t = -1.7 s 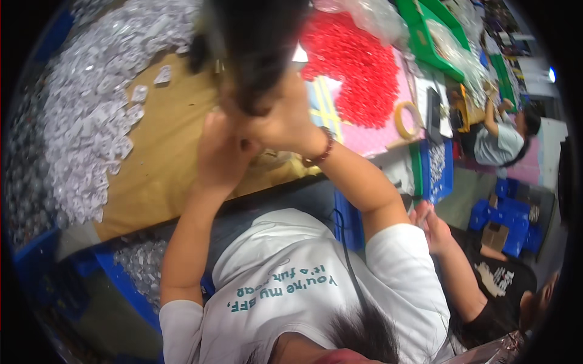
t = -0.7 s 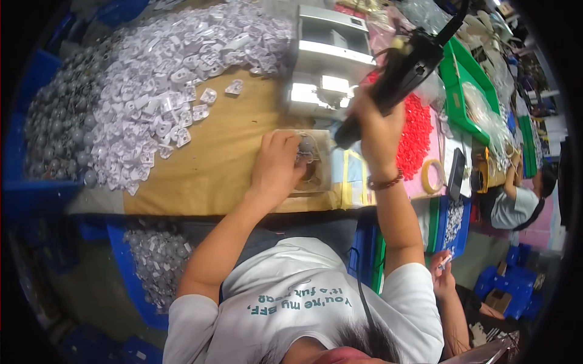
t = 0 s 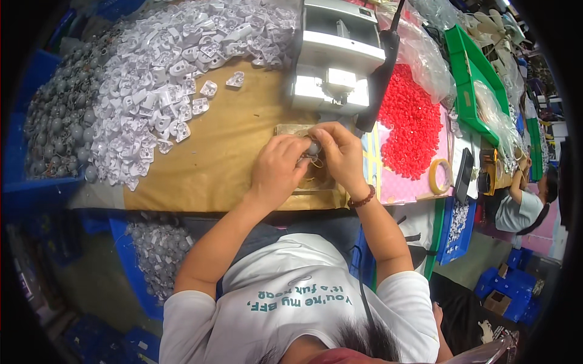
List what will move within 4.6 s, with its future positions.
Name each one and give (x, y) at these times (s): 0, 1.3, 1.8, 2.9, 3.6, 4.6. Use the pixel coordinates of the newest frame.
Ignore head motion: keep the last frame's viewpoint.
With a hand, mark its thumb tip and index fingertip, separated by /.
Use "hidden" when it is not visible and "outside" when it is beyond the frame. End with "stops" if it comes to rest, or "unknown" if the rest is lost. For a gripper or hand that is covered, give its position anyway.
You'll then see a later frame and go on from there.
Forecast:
white plastic base: (235, 80) (235, 80) (235, 80) (305, 153) stops
left hand: (305, 163)/(307, 145) (121, 222)/(121, 223) (185, 124)/(180, 111) (282, 156)/(276, 135) (154, 9)/(154, 6) outside
right hand: (316, 132)/(315, 131) (411, 115)/(411, 108) (403, 119)/(402, 115) (317, 158)/(314, 155) (333, 160)/(334, 142) (365, 149)/(362, 142)

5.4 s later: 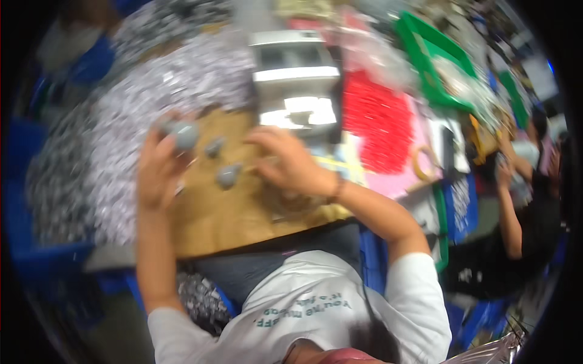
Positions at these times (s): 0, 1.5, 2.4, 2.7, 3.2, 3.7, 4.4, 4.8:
grey ball with string: (183, 136) (280, 205) (311, 187) (323, 180) (324, 159) (312, 151) (290, 169) (286, 169)
left hand: (173, 136)/(177, 115) (289, 215)/(294, 208) (274, 206)/(283, 180) (272, 201)/(282, 180) (276, 199)/(284, 180) (285, 197)/(290, 180) (280, 199)/(287, 185) (278, 195)/(283, 183)
right hand: (256, 165)/(247, 141) (303, 190)/(292, 181) (303, 197)/(292, 185) (327, 190)/(321, 174) (318, 169)/(321, 151) (312, 161)/(309, 137) (295, 180)/(285, 160) (288, 181)/(282, 161)

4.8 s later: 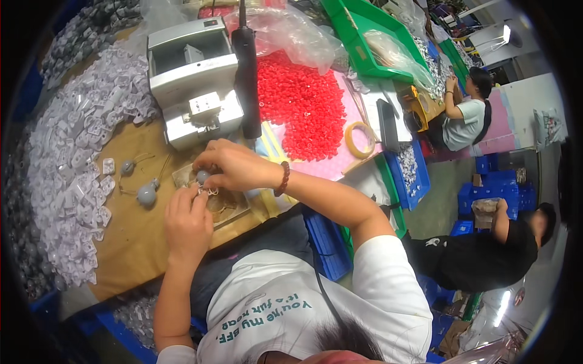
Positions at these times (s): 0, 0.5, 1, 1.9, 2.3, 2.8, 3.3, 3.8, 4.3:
black electric screwdriver: (247, 82) (247, 82) (292, 62) (216, 102) (232, 132) (223, 129) (232, 94) (220, 100) (220, 100)
white plastic base: (203, 188) (210, 188) (212, 186) (210, 184) (208, 185) (207, 184) (207, 198) (208, 212) (209, 226)
grey ball with string: (203, 177) (206, 177) (208, 176) hidden hidden hidden (210, 181) (209, 177) (212, 209)
left hand: (200, 206)/(202, 193) (207, 196)/(200, 175) (210, 193)/(203, 175) (211, 191)/(201, 178) (212, 192)/(201, 178) (208, 192)/(200, 178) (210, 196)/(203, 181) (211, 192)/(202, 177) (212, 229)/(198, 215)
right hand: (208, 189)/(199, 168) (241, 104)/(255, 76) (242, 73)/(275, 26) (185, 154)/(190, 91) (200, 172)/(195, 125) (196, 167)/(188, 123) (240, 135)/(243, 110) (209, 144)/(201, 147) (218, 137)/(207, 139)

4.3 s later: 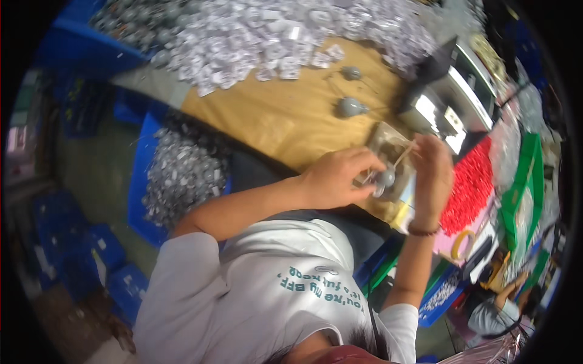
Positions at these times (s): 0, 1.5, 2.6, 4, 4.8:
white plastic base: (335, 53) (339, 53) (391, 157) stops
grey ball with string: (349, 107) (349, 107) (353, 105) hidden (415, 154)
left hand: (371, 189)/(379, 170) (336, 57)/(340, 47) (347, 113)/(357, 98) (361, 186)/(378, 188) (373, 171)/(390, 161)
right hand: (440, 148)/(428, 137) (465, 183)/(467, 179) (391, 171)/(398, 161) (395, 182)/(393, 162) (410, 163)/(415, 144)

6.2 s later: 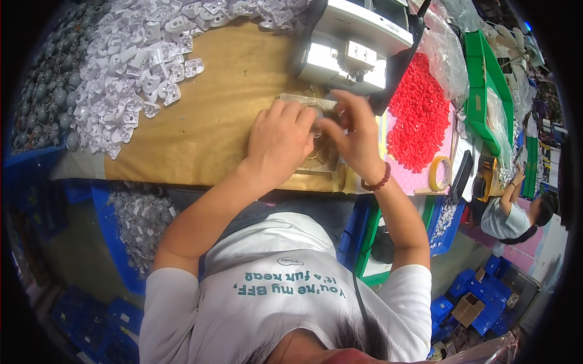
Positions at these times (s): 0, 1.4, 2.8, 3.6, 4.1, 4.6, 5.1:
black electric screwdriver: (399, 66) (413, 61) (404, 83) (399, 67) stops
white plastic base: hidden (315, 130) (307, 125) (309, 132) (237, 138) hidden hidden
grey ball with string: (316, 116) (316, 119) hidden (319, 127) (249, 130) hidden hidden
left hand: (308, 135)/(311, 120) (307, 134)/(310, 114) (307, 134)/(309, 117) (307, 139)/(310, 123) (240, 153)/(238, 125) (168, 238)/(163, 230) (172, 107)/(171, 95)
right hand: (322, 120)/(341, 92) (338, 70)/(362, 61) (332, 100)/(362, 59) (319, 96)/(316, 91) (342, 95)/(331, 86) (412, 113)/(410, 104) (408, 117)/(406, 111)

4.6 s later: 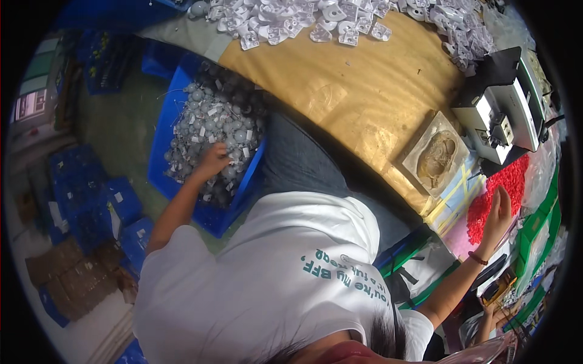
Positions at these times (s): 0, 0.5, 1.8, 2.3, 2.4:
white plastic base: (381, 32) (381, 32) (447, 153) (451, 142) (454, 140)
left hand: (225, 156)/(225, 146) (344, 48)/(352, 38) (428, 158)/(455, 139) (230, 19)/(223, 1) (223, 20)/(215, 3)
right hand: (498, 195)/(500, 187) (491, 195)/(493, 190) (439, 164)/(444, 158) (443, 167)/(455, 150) (446, 164)/(458, 145)

